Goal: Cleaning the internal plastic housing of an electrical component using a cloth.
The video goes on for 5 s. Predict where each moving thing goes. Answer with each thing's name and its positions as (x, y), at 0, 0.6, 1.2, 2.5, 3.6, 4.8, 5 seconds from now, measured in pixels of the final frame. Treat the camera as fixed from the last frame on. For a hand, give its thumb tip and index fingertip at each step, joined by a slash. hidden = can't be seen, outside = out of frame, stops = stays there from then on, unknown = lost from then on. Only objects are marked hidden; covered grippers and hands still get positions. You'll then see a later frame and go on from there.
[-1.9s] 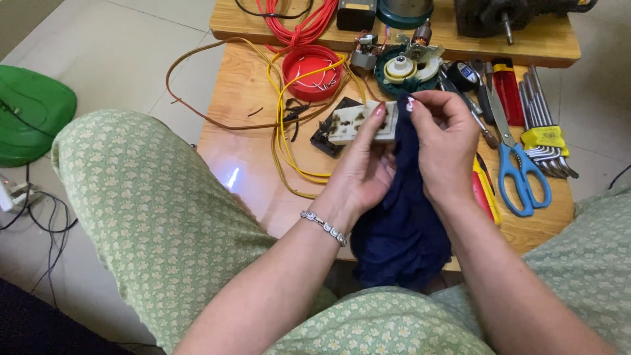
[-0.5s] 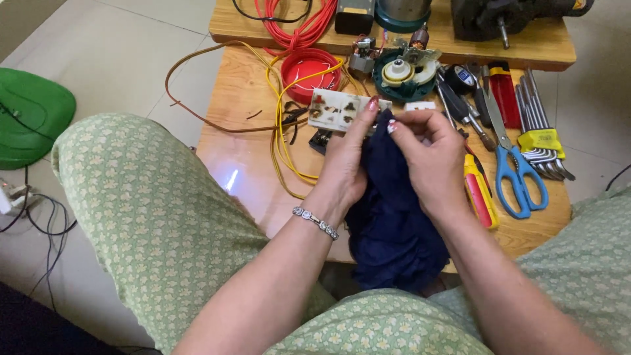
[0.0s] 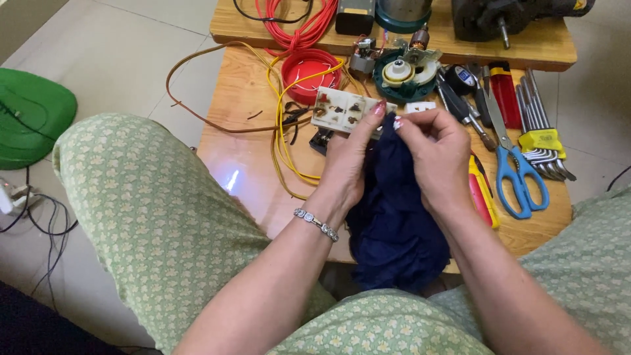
stained white socket housing: (351, 113) (357, 119) (348, 114) (358, 117) (379, 121) (405, 124) (395, 110)
left hand: (385, 103)/(368, 109) (394, 110)/(380, 115) (379, 101)/(366, 111) (396, 115)/(377, 114) (382, 102)/(403, 126) (375, 112)/(365, 108) (356, 105)/(354, 105)
right hand: (394, 125)/(400, 116) (407, 114)/(413, 107) (389, 137)/(392, 129) (410, 116)/(414, 109) (426, 92)/(422, 102) (458, 106)/(454, 116) (473, 110)/(467, 119)

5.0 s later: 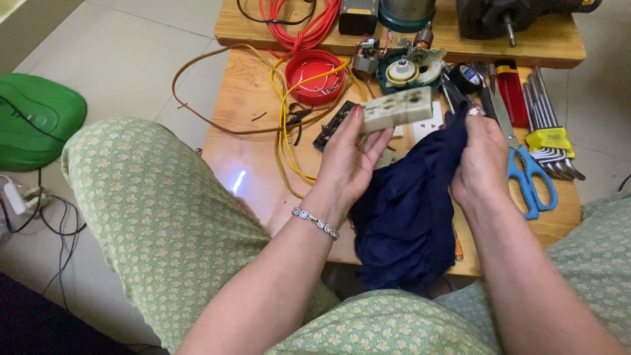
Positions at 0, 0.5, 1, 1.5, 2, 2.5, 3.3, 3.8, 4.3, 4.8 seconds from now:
stained white socket housing: (396, 109) (400, 127) (373, 118) (386, 119) (383, 118) (380, 121) (381, 123) (387, 124) (363, 103) (365, 111)
left hand: (356, 106)/(355, 106) (385, 113)/(381, 115) (368, 100)/(374, 107) (373, 97)/(384, 110) (371, 100)/(380, 115) (368, 100)/(378, 113) (368, 105)/(380, 123) (373, 105)/(381, 117) (341, 89)/(351, 89) (369, 94)/(352, 109)
right hand: (476, 108)/(470, 117) (434, 116)/(447, 105) (428, 113)/(438, 102) (396, 127)/(409, 117) (401, 127)/(410, 123) (397, 132)/(405, 127) (398, 125)/(408, 119) (413, 113)/(424, 110) (416, 127)/(431, 107) (425, 115)/(439, 104)

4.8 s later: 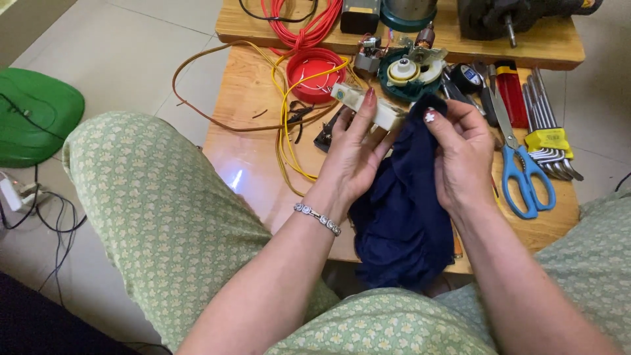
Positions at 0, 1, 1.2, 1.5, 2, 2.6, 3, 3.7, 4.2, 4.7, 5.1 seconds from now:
stained white socket housing: (367, 106) (373, 119) (369, 118) (356, 112) (359, 112) (354, 117) (349, 115) (348, 115) (364, 118) (355, 118) (360, 133)
navy blue cloth: (402, 207) (401, 208) (401, 210) (399, 209) (399, 211) (395, 213) (392, 215) (389, 217) (390, 221) (387, 219) (389, 227)
left hand: (371, 89)/(353, 105) (399, 115)/(376, 102) (393, 115)/(368, 105) (387, 109)/(362, 99) (386, 107)/(366, 98) (352, 107)/(374, 110) (368, 112)/(375, 112) (382, 120)/(360, 104) (397, 125)/(368, 99) (389, 122)/(369, 107) (392, 120)/(371, 119)
right hand: (427, 111)/(440, 101) (421, 121)/(426, 117) (419, 121)/(424, 117) (408, 123)/(414, 116) (407, 126)/(413, 117) (388, 136)/(407, 112) (391, 137)/(396, 124) (398, 134)/(400, 118) (405, 142)/(405, 128) (398, 145)/(402, 125) (393, 162)/(404, 132)

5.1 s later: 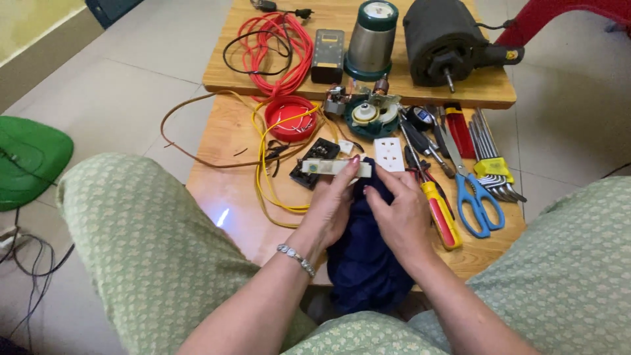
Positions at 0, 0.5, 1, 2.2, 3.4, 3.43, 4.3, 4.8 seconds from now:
right hand: (367, 192)/(374, 166) (365, 190)/(368, 163) (370, 190)/(374, 162) (359, 200)/(370, 167) (357, 201)/(370, 166) (357, 200)/(371, 165) (357, 201)/(369, 163) (352, 203)/(366, 162)

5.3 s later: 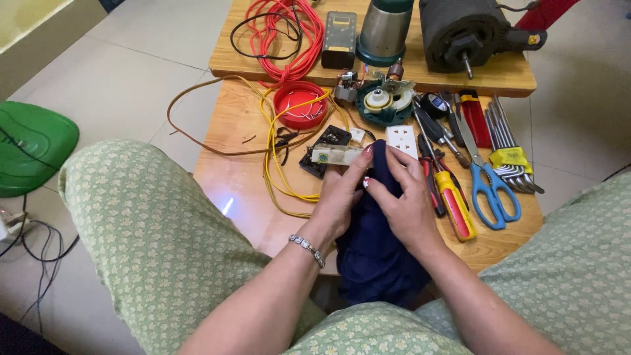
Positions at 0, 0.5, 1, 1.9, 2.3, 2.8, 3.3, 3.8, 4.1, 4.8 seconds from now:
stained white socket housing: (342, 155) (340, 156) (341, 156) (346, 158) (351, 159) (352, 160) (345, 159) (356, 160) (353, 161) (346, 159)
left hand: (374, 149)/(349, 150) (366, 149)/(345, 150) (369, 146)/(345, 150) (383, 156)/(358, 152) (393, 165)/(369, 154) (390, 166)/(369, 157) (382, 160)/(358, 155) (395, 172)/(375, 158) (394, 169)/(375, 161) (380, 161)/(358, 156)
right hand: (363, 184)/(380, 146) (359, 188)/(377, 145) (361, 186)/(373, 151) (369, 183)/(374, 161) (398, 160)/(378, 164) (403, 155)/(382, 162) (397, 160)/(380, 162) (398, 154)/(378, 171) (398, 159)/(378, 174) (396, 157)/(381, 169)

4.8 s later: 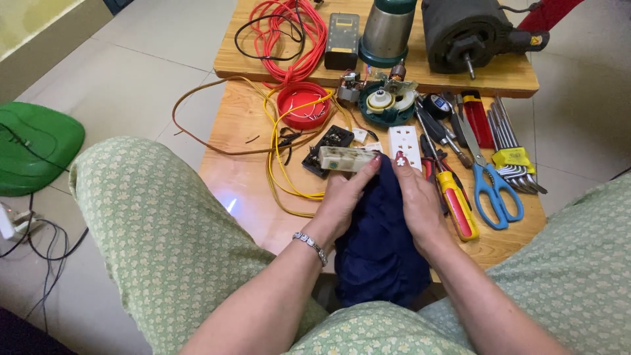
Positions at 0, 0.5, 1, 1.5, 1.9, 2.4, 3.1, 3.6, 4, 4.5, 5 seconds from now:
stained white socket housing: (349, 160) (353, 160) (347, 158) (332, 134) (335, 132) (353, 134) (350, 140) (358, 147) stops
navy blue cloth: (381, 241) (381, 240) (380, 240) (378, 228) (378, 229) (379, 227) (369, 243) stops
left hand: (383, 161)/(361, 156) (393, 164)/(372, 158) (384, 155)/(363, 156) (324, 116)/(352, 131) (296, 119)/(347, 130) (332, 127)/(357, 138) (341, 122)/(339, 123) (348, 133)/(358, 142) (350, 134)/(356, 141) (360, 150)/(370, 153) (358, 151)/(372, 157)
right hand: (398, 157)/(383, 169) (401, 157)/(389, 175) (395, 160)/(385, 167) (390, 163)/(395, 149) (401, 162)/(405, 152) (407, 153)/(411, 146) (362, 177)/(368, 154) (361, 178)/(371, 150) (363, 176)/(375, 149) (364, 174)/(372, 150) (369, 170)/(374, 152)

